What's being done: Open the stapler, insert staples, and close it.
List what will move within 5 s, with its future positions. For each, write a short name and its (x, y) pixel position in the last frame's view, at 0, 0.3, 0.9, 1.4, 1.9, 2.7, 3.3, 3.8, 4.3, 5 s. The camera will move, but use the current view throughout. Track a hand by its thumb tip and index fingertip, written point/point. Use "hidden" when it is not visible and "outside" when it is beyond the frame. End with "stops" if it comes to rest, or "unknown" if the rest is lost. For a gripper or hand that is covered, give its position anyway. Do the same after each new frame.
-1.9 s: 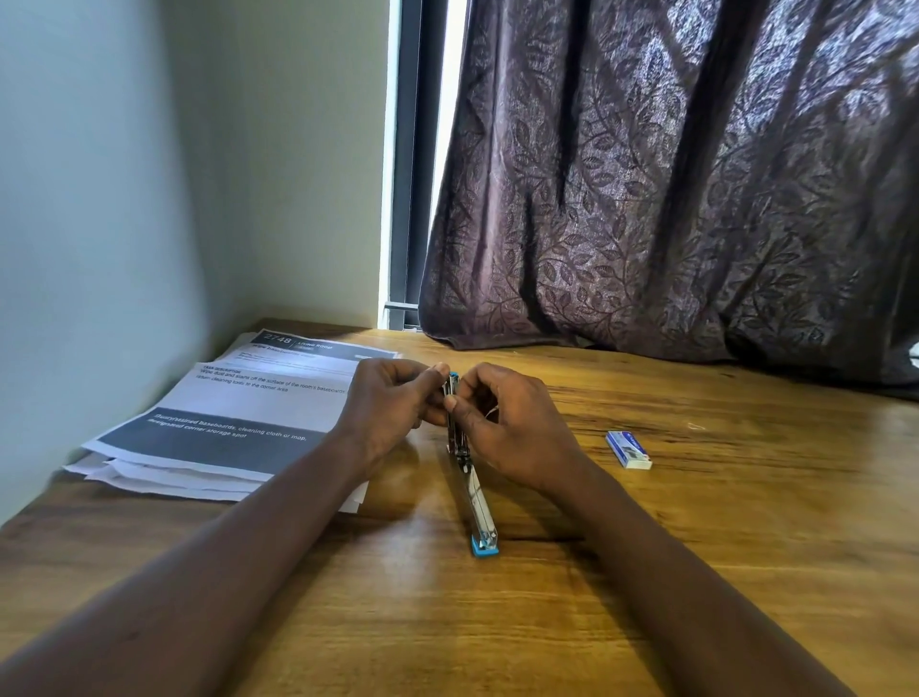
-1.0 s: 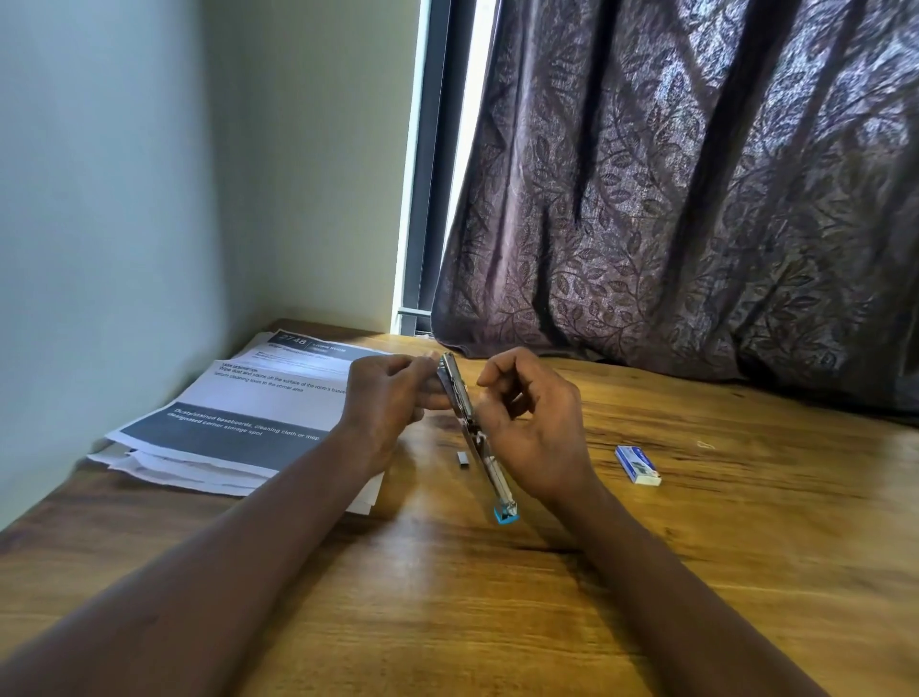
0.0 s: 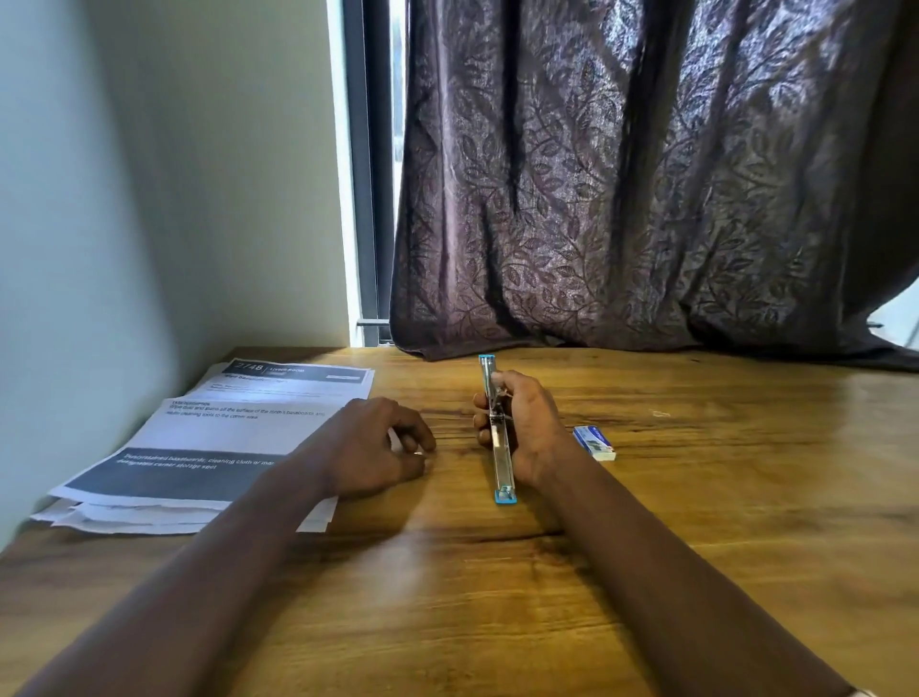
metal stapler with blue tips: (497, 425) (488, 426) (460, 439) (455, 443) (455, 443) (455, 446) (453, 447) (450, 440) (455, 444) (457, 446)
left hand: (429, 459)/(436, 445) (430, 462)/(431, 442) (431, 411)/(439, 392) (428, 418)/(437, 397) (429, 412)/(428, 394) (430, 413)/(429, 394) (430, 411)/(415, 383) (430, 417)/(408, 381) (437, 412)/(429, 402) (428, 399)/(414, 378)
right hand: (490, 382)/(476, 387) (488, 398)/(462, 388) (440, 411)/(419, 401) (440, 426)/(414, 411) (441, 429)/(414, 410) (438, 428)/(414, 413) (439, 429)/(412, 410) (438, 418)/(416, 397) (431, 423)/(415, 401) (431, 419)/(420, 408)

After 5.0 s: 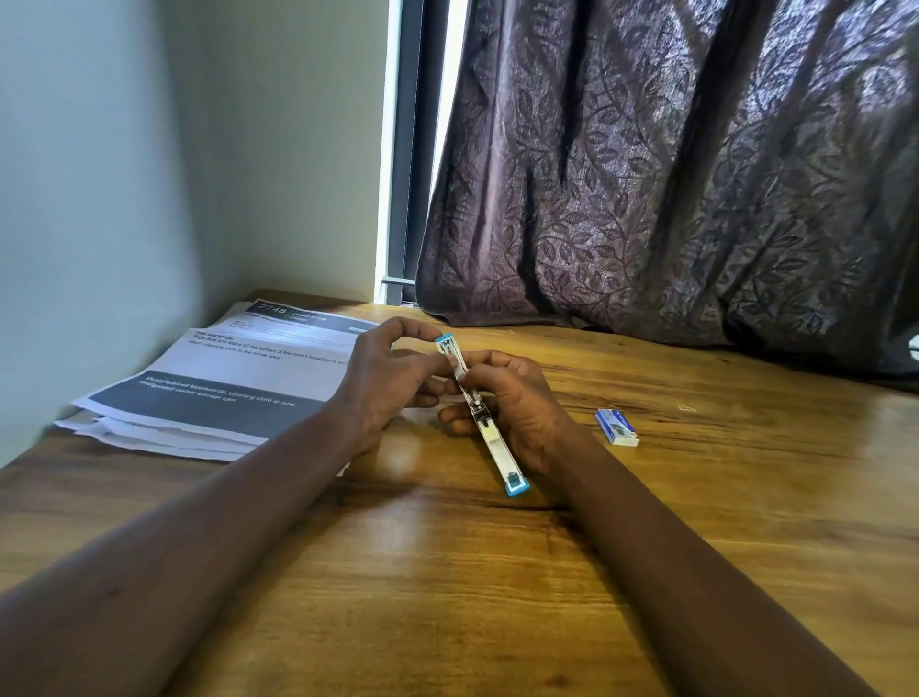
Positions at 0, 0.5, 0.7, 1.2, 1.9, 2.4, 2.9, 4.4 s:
metal stapler with blue tips: (480, 411) (490, 412) (490, 419) (471, 347) (501, 351) (496, 355) (504, 346) (516, 365)
left hand: (456, 360)/(443, 337) (462, 365)/(458, 336) (468, 382)/(460, 347) (428, 346)/(426, 348) (484, 367)/(488, 376) (460, 344)/(471, 352) (456, 334)/(458, 335) (466, 357)/(450, 312)
right hand: (456, 381)/(446, 369) (457, 364)/(456, 366) (471, 354)/(449, 377) (534, 311)/(533, 311) (516, 316)/(522, 297) (483, 348)/(475, 348) (511, 317)/(500, 324) (506, 357)/(516, 359)

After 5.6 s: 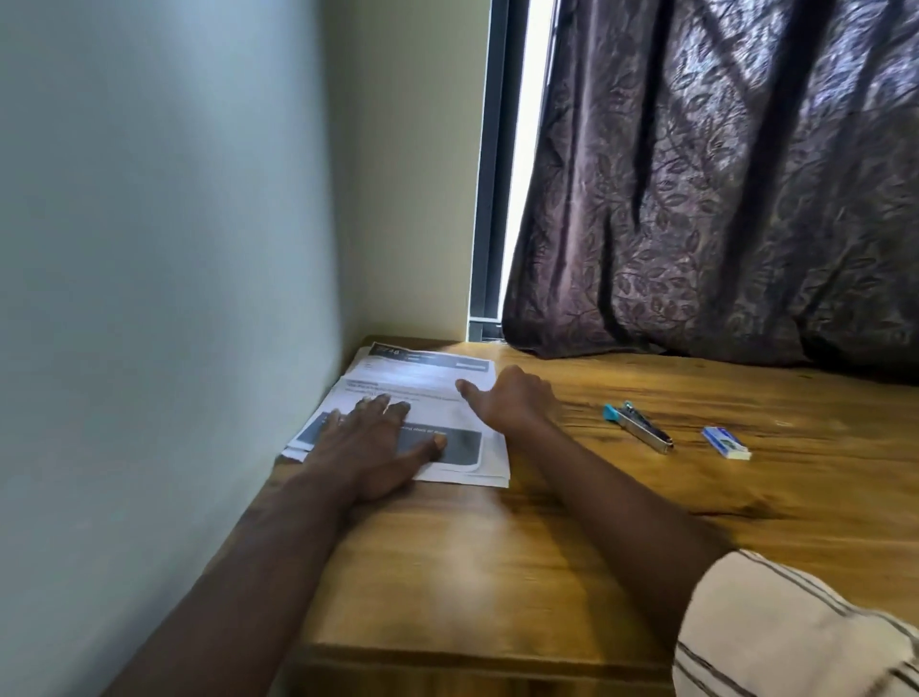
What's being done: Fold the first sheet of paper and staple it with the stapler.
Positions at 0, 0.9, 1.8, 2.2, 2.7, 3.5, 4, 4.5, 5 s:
printed sheet numbered 2748: (409, 402) (399, 405) (408, 404) (410, 407) (423, 412) (454, 399) (593, 256) (589, 387) (541, 432)
left hand: (442, 435)/(407, 396) (436, 432)/(406, 401) (436, 430)/(403, 405) (445, 444)/(408, 402) (407, 421)/(399, 396) (446, 397)/(432, 372) (482, 295)/(478, 295) (498, 391)/(489, 335) (495, 395)/(490, 380)
right hand: (458, 378)/(506, 380) (469, 386)/(466, 375) (495, 376)/(510, 374) (496, 397)/(497, 385) (495, 371)/(491, 391) (515, 358)/(512, 334) (655, 337)/(647, 288) (639, 367)/(645, 314) (571, 399)/(571, 373)

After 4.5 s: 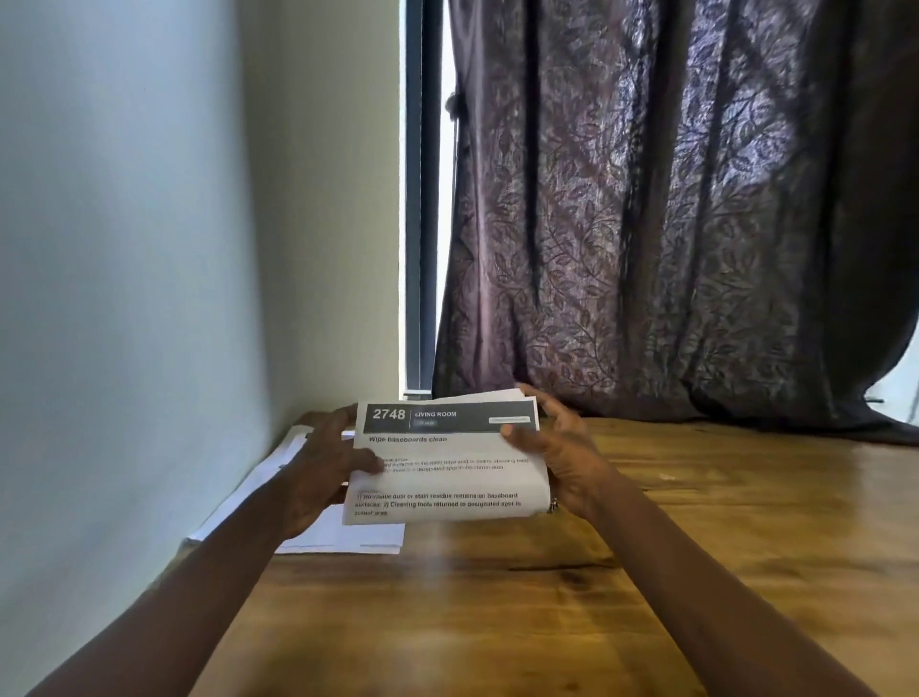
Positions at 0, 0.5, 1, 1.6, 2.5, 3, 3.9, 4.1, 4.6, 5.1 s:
printed sheet numbered 2748: (447, 460) (423, 506) (414, 511) (406, 506) (407, 525) (412, 529) (418, 526) (427, 529) (411, 531) (418, 529)
left hand: (384, 466)/(381, 416) (388, 469)/(392, 454) (383, 474)/(389, 459) (375, 465)/(386, 448) (386, 478)/(400, 468) (396, 487)/(402, 479) (468, 477)/(450, 460) (438, 499)/(429, 474) (405, 510)/(380, 471) (403, 506)/(382, 463)
right hand: (499, 438)/(512, 391) (463, 468)/(466, 443) (465, 469)/(463, 451) (468, 489)/(474, 451) (424, 512)/(427, 481) (421, 517)/(431, 490) (415, 545)/(424, 478) (428, 515)/(435, 476) (410, 485)/(447, 469) (407, 475)/(432, 478)

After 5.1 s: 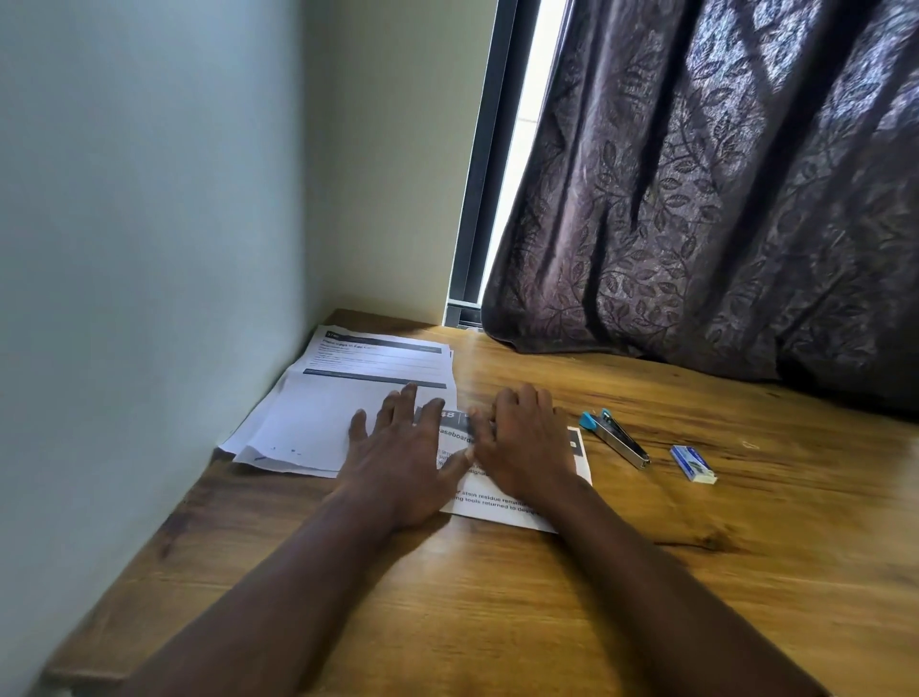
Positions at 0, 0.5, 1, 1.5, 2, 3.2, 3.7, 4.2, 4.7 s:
metal stapler with blue tips: (616, 438) (616, 438) (616, 438) (616, 421) (519, 350) (512, 361) (521, 367) stops
printed sheet numbered 2748: (481, 469) (545, 496) (622, 536) (615, 535) (557, 463) (560, 459) (561, 462) (562, 458) (562, 470)
left hand: (472, 445)/(443, 389) (506, 424)/(501, 384) (568, 407)/(606, 394) (596, 421)/(624, 413) (519, 365)/(515, 357) (518, 367)/(508, 370) (521, 376)/(514, 376) (519, 380)/(511, 376) (518, 391)/(521, 388)
right hand: (473, 407)/(495, 412) (537, 430)/(550, 438) (629, 465)/(624, 469) (628, 462)/(627, 474) (552, 400)/(551, 409) (529, 401)/(534, 399) (536, 399)/(539, 394) (536, 394)/(540, 398) (518, 395)/(525, 405)

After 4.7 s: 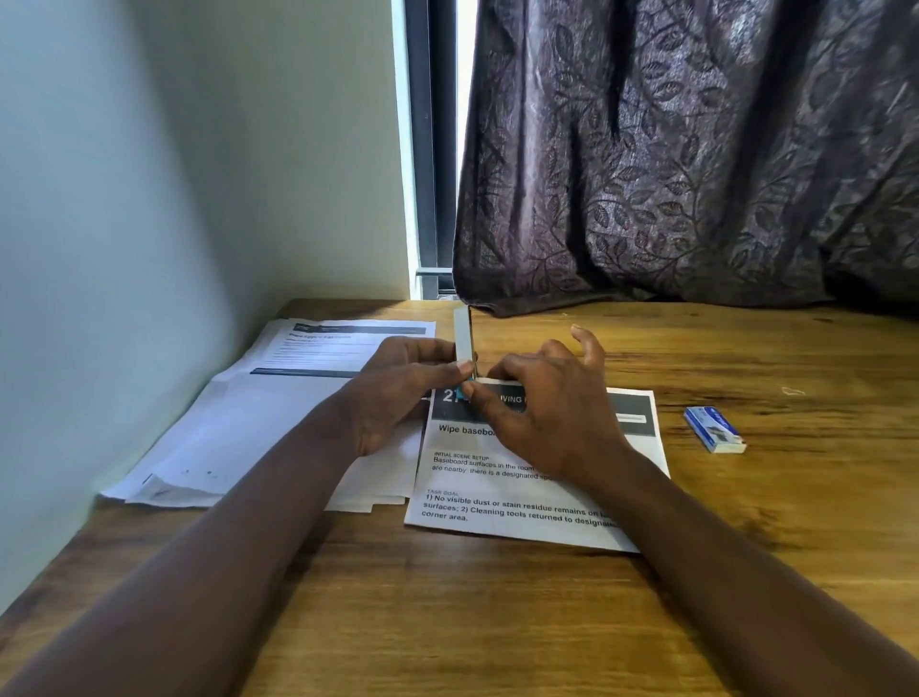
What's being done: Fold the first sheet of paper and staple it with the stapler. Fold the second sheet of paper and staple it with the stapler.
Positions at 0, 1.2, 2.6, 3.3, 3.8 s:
metal stapler with blue tips: (464, 351) (399, 368) (385, 378) stops
printed sheet numbered 2748: (540, 460) (531, 457) (612, 358) stops
left hand: (473, 370)/(477, 365) (424, 368)/(379, 380) (536, 433)/(521, 378) (438, 369)/(394, 336) (434, 362)/(406, 367)
right hand: (467, 377)/(490, 383) (492, 374)/(486, 379) (685, 352)/(690, 351) (464, 401)/(463, 370) (452, 373)/(458, 364)

